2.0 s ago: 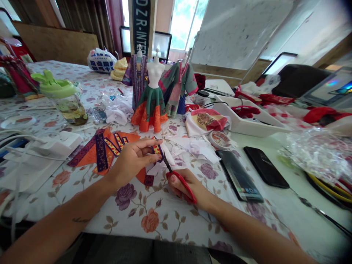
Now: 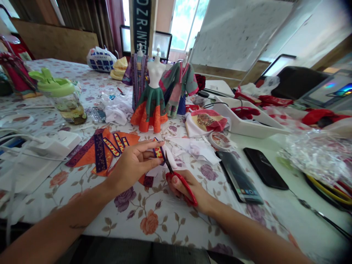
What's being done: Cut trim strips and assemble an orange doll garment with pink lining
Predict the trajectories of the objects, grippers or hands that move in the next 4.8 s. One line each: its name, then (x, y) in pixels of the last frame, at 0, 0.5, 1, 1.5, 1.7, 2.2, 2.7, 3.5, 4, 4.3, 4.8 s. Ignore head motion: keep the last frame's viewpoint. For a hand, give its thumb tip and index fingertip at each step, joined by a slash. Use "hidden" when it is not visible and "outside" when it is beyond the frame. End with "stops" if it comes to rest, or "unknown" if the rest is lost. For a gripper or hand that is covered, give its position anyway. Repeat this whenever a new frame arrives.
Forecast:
left hand: (164, 160)/(165, 143) (164, 159)/(164, 141) (163, 158)/(164, 141) (162, 157)/(162, 140) (164, 159)/(164, 142) (165, 160)/(164, 143) (164, 162)/(164, 142) (164, 161)/(164, 142) (163, 158)/(163, 142) (159, 153)/(159, 140) (155, 144)/(157, 135)
right hand: (171, 176)/(180, 193) (171, 176)/(180, 193) (171, 175)/(181, 191) (167, 178)/(177, 192) (168, 176)/(178, 191) (168, 176)/(178, 193) (169, 177)/(178, 192) (170, 176)/(181, 194) (168, 176)/(179, 192) (160, 180)/(177, 190) (162, 175)/(178, 186)

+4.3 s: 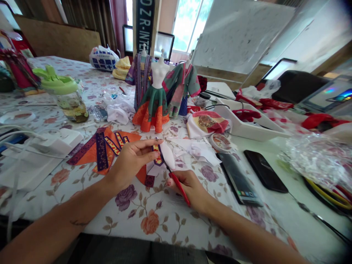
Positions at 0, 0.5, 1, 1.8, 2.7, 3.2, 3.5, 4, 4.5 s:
left hand: (162, 153)/(162, 140) (158, 144)/(159, 135) (160, 148)/(163, 134) (163, 154)/(164, 146) (164, 158)/(165, 143) stops
right hand: (162, 180)/(178, 190) (163, 175)/(179, 187) (163, 177)/(179, 189) (165, 176)/(182, 187) (169, 180)/(179, 193) (168, 181)/(179, 192) (168, 182)/(179, 192) (168, 179)/(181, 191) (169, 176)/(181, 190)

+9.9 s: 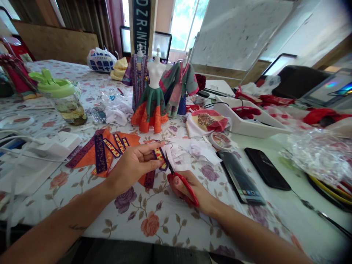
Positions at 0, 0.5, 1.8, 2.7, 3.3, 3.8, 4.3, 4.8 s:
red-handled scissors: (175, 176) (175, 176) (174, 182) (170, 185) (170, 185) (170, 185) (174, 178) (185, 177)
purple and yellow trim strip with white backing: (160, 158) (160, 158) (159, 157) (158, 160) (158, 160) (158, 160) (150, 145) (161, 145)
left hand: (164, 161)/(164, 142) (165, 162)/(165, 141) (163, 160)/(164, 145) (162, 164)/(165, 147) (162, 164)/(166, 148) (162, 164)/(166, 148) (155, 148)/(156, 133) (155, 147)/(157, 140)
right hand: (174, 177)/(182, 195) (171, 175)/(183, 193) (169, 181)/(176, 203) (165, 184)/(173, 202) (165, 184)/(174, 202) (167, 184)/(177, 202) (167, 172)/(170, 195) (180, 178)/(192, 191)

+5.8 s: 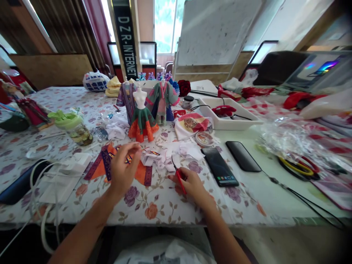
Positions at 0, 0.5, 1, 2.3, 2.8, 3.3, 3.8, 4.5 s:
red-handled scissors: (178, 174) (180, 175) (179, 170) (185, 150) (177, 179) (167, 190) (165, 191) (164, 186)
purple and yellow trim strip with white backing: (153, 153) (155, 154) (156, 127) (154, 157) (154, 162) (155, 163) (153, 163) (155, 165)
left hand: (139, 153)/(140, 146) (154, 154)/(157, 155) (155, 126)/(157, 122) (157, 154)/(159, 150) (155, 164)/(158, 158) (156, 168)/(159, 159) (153, 167)/(157, 156) (157, 170)/(160, 157)
right hand: (170, 175)/(178, 182) (172, 174)/(179, 182) (166, 173)/(166, 172) (170, 154)/(177, 154) (169, 182)/(166, 181) (159, 190)/(169, 203) (164, 188)/(161, 209) (160, 181)/(159, 200)

